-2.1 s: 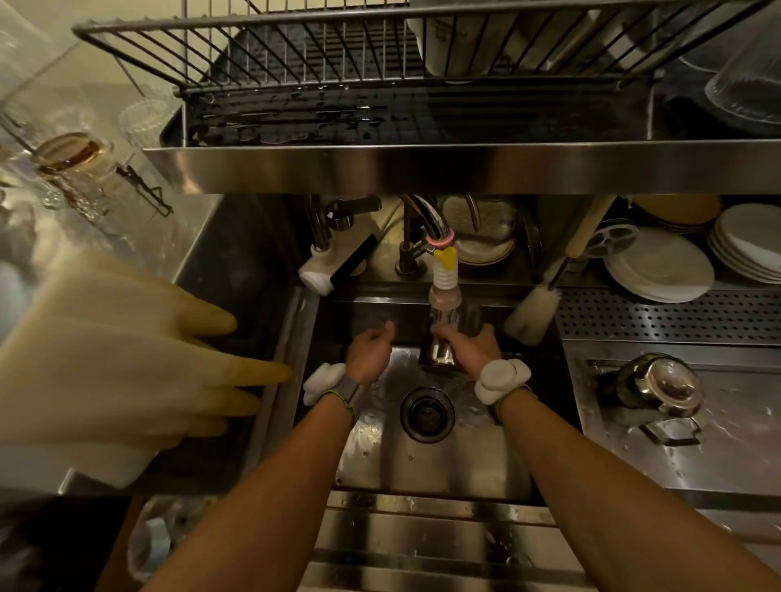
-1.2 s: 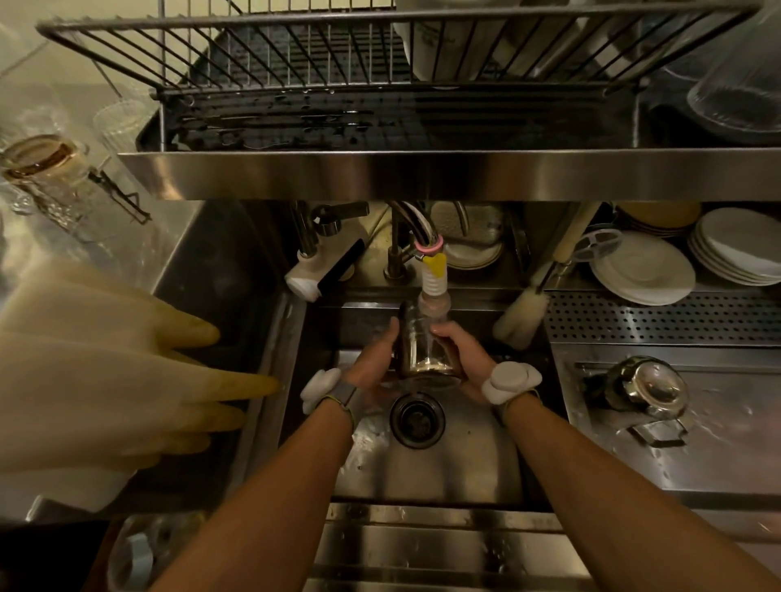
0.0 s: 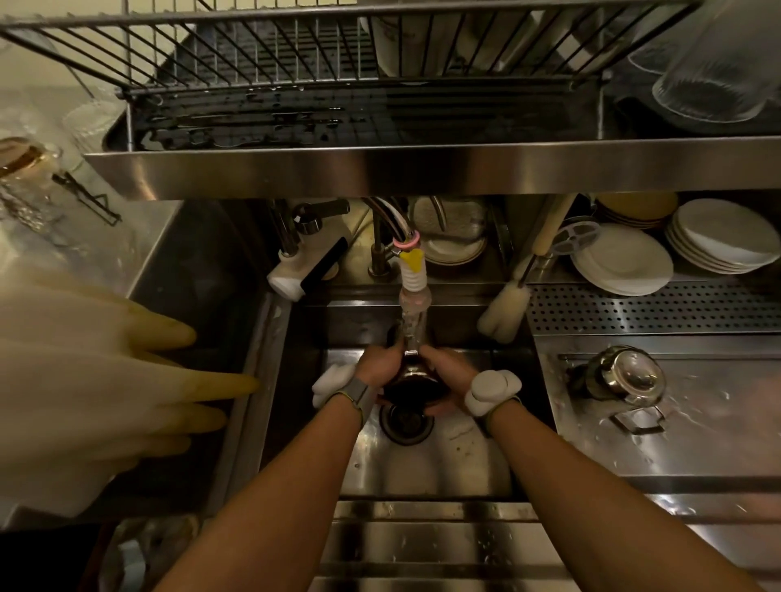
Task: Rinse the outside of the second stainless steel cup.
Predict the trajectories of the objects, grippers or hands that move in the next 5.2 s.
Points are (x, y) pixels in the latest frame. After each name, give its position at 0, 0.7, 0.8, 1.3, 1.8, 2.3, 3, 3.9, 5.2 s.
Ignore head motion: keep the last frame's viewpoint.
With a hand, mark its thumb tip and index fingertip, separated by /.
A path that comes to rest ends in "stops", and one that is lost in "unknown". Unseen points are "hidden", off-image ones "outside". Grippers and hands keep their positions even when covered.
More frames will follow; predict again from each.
large stainless steel cup with handle: (414, 370) (403, 357) (407, 358) (407, 344) (414, 335) (428, 332) (432, 334) (408, 362) (406, 349)
left hand: (410, 334)/(404, 357) (407, 326)/(412, 348) (409, 330)/(415, 351) (379, 310)/(412, 337) (372, 299)/(412, 332) (382, 296)/(423, 328) (387, 292)/(433, 326) (411, 333)/(406, 345) (334, 312)/(361, 337)
right hand: (400, 343)/(403, 357) (410, 332)/(406, 346) (407, 336)/(414, 343) (417, 317)/(409, 332) (443, 303)/(426, 317) (452, 306)/(433, 321) (457, 307)/(440, 321) (412, 312)/(414, 332) (385, 348)/(410, 343)

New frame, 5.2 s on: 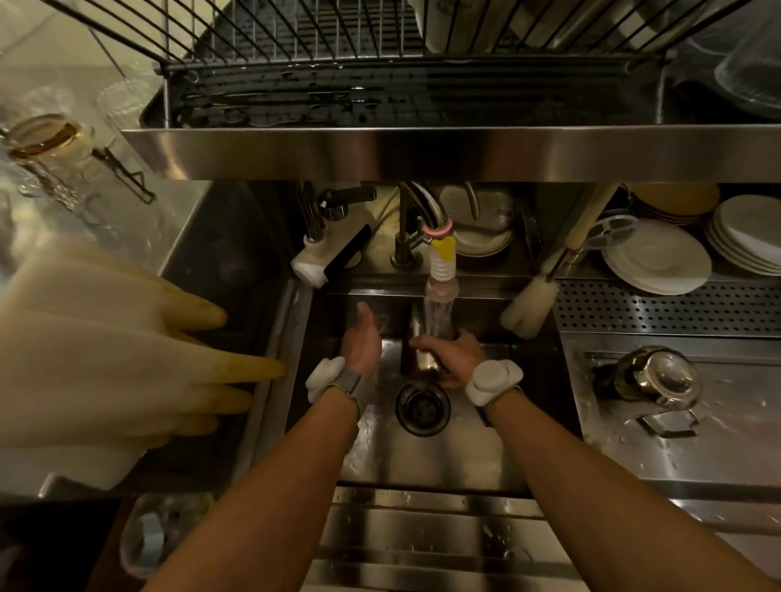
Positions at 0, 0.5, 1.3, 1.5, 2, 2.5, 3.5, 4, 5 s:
large stainless steel cup with handle: (430, 341) (435, 339) (443, 333) (429, 336) (437, 328) (443, 326) (429, 350) (442, 333) (446, 336)
left hand: (358, 300)/(383, 327) (385, 305)/(397, 329) (387, 300)/(403, 324) (396, 304)/(406, 326) (410, 291)/(421, 315) (418, 291)/(426, 327) (394, 304)/(395, 313) (397, 225)/(364, 195) (377, 234)/(360, 199)
right hand: (409, 339)/(433, 335) (414, 345)/(449, 325) (429, 333)/(452, 330) (434, 302)/(420, 328) (453, 297)/(434, 316) (466, 300)/(440, 327) (416, 323)/(422, 345) (420, 341)/(436, 328) (427, 347)/(442, 329)

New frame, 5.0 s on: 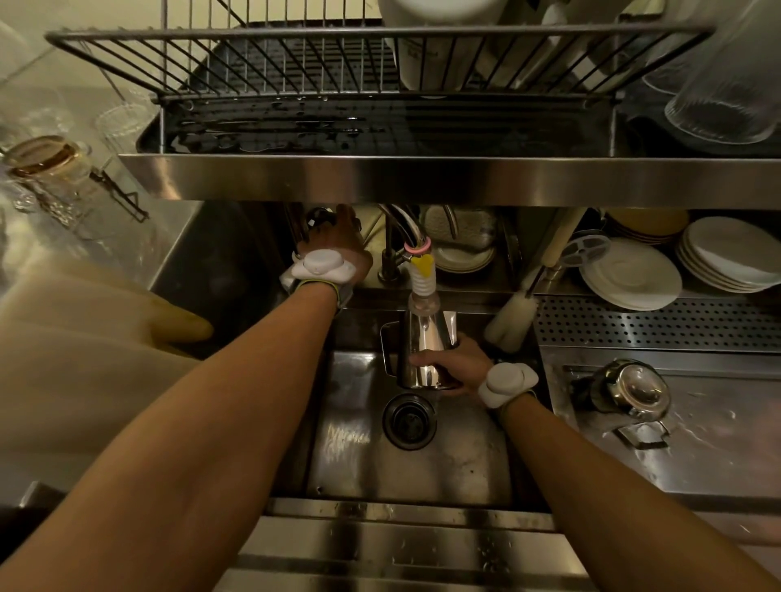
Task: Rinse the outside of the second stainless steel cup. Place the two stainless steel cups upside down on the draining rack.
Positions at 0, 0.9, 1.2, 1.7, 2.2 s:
large stainless steel cup with handle: (428, 349) (448, 379) (455, 382) (462, 392) (472, 410)
left hand: (363, 251)/(346, 217) (409, 361)/(391, 369) (429, 354)/(426, 371) (462, 372)/(467, 395) (473, 375)/(479, 403)
right hand: (410, 360)/(426, 343) (432, 373)/(444, 381) (464, 378)/(465, 389) (603, 384)/(604, 371) (634, 428)/(633, 426)

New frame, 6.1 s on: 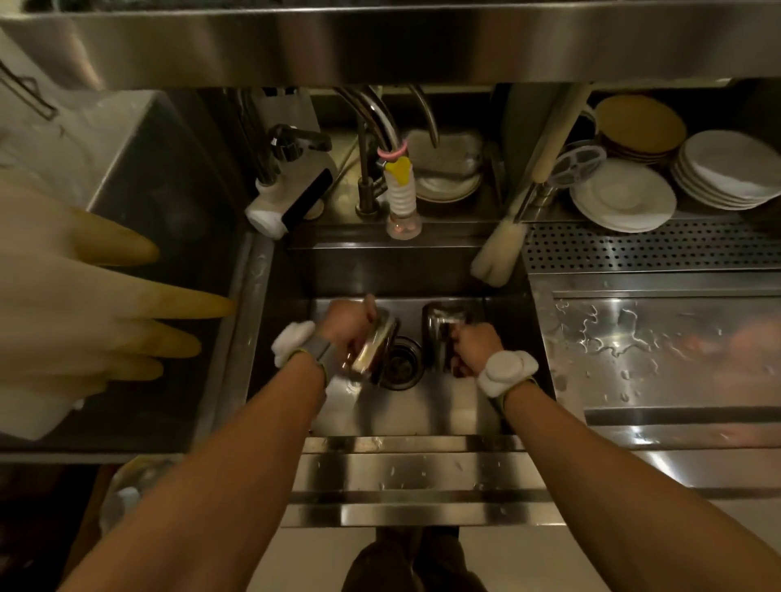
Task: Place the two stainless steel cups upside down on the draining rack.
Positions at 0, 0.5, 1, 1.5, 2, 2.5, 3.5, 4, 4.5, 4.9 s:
large stainless steel cup with handle: (371, 344) (366, 297) (372, 355) (413, 344) (428, 335) (381, 338) (375, 340) (377, 322) (237, 45) hidden
small stainless steel cup with handle: (444, 334) (446, 280) (447, 342) (467, 317) (467, 317) (463, 323) (441, 355) (552, 465) hidden hidden
left hand: (373, 298)/(374, 312) (371, 265)/(378, 286) (363, 304)/(370, 320) (365, 297)/(369, 311) (384, 342)/(396, 333) (386, 324)/(379, 344) (367, 320)/(367, 333) (351, 271)/(358, 299) outside unknown
right hand: (454, 332)/(444, 347) (451, 299)/(438, 314) (455, 341)/(451, 355) (404, 318)/(415, 331) (412, 315)/(429, 316) (458, 309)/(459, 326) (461, 347)/(460, 349) (496, 298)/(505, 341) outside/(561, 48) unknown

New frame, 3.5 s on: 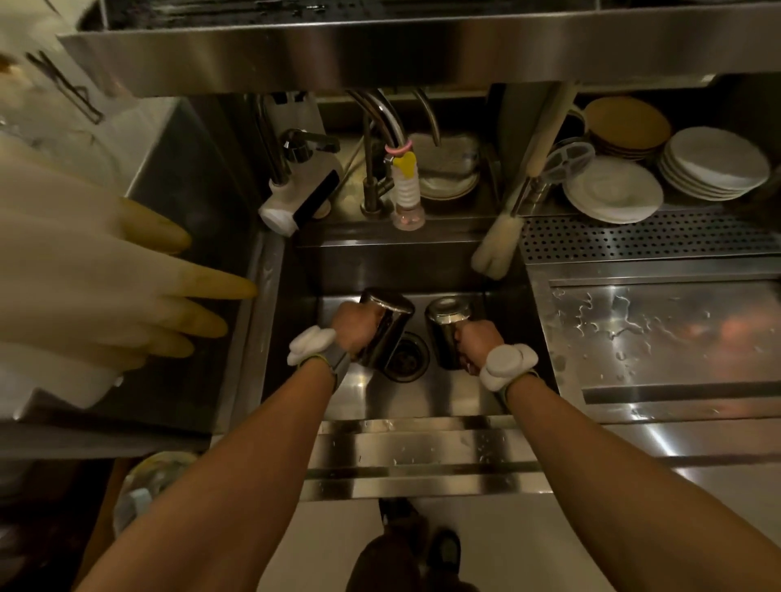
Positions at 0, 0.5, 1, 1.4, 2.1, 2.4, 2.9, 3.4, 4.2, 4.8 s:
large stainless steel cup with handle: (383, 328) (388, 303) (287, 51) hidden outside outside outside outside outside outside
small stainless steel cup with handle: (448, 330) (546, 384) (607, 17) hidden hidden hidden hidden outside outside outside
left hand: (376, 309)/(376, 323) (365, 254)/(370, 283) outside unknown
right hand: (465, 334)/(464, 335) (496, 277)/(506, 315) outside/(542, 49) unknown

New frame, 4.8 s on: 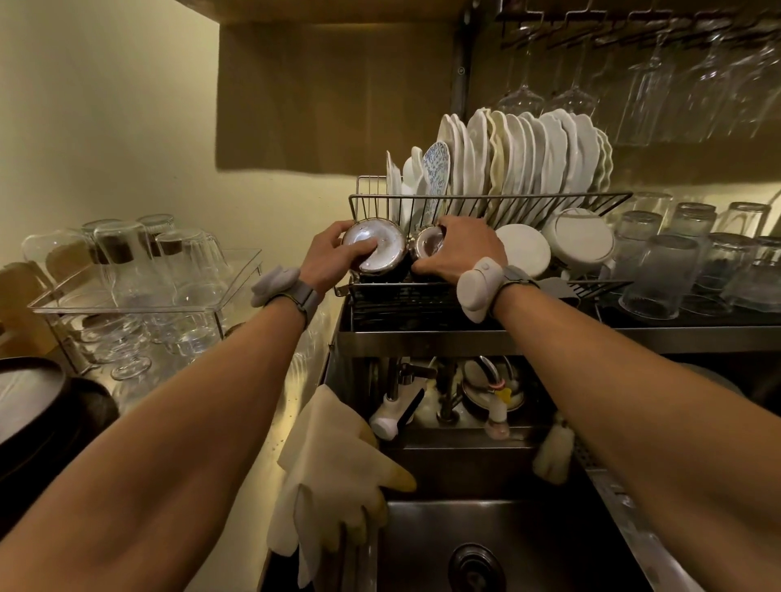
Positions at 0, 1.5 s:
left hand: (375, 241)/(364, 227) (393, 244)/(365, 228)
right hand: (411, 266)/(436, 242) (421, 265)/(436, 225)

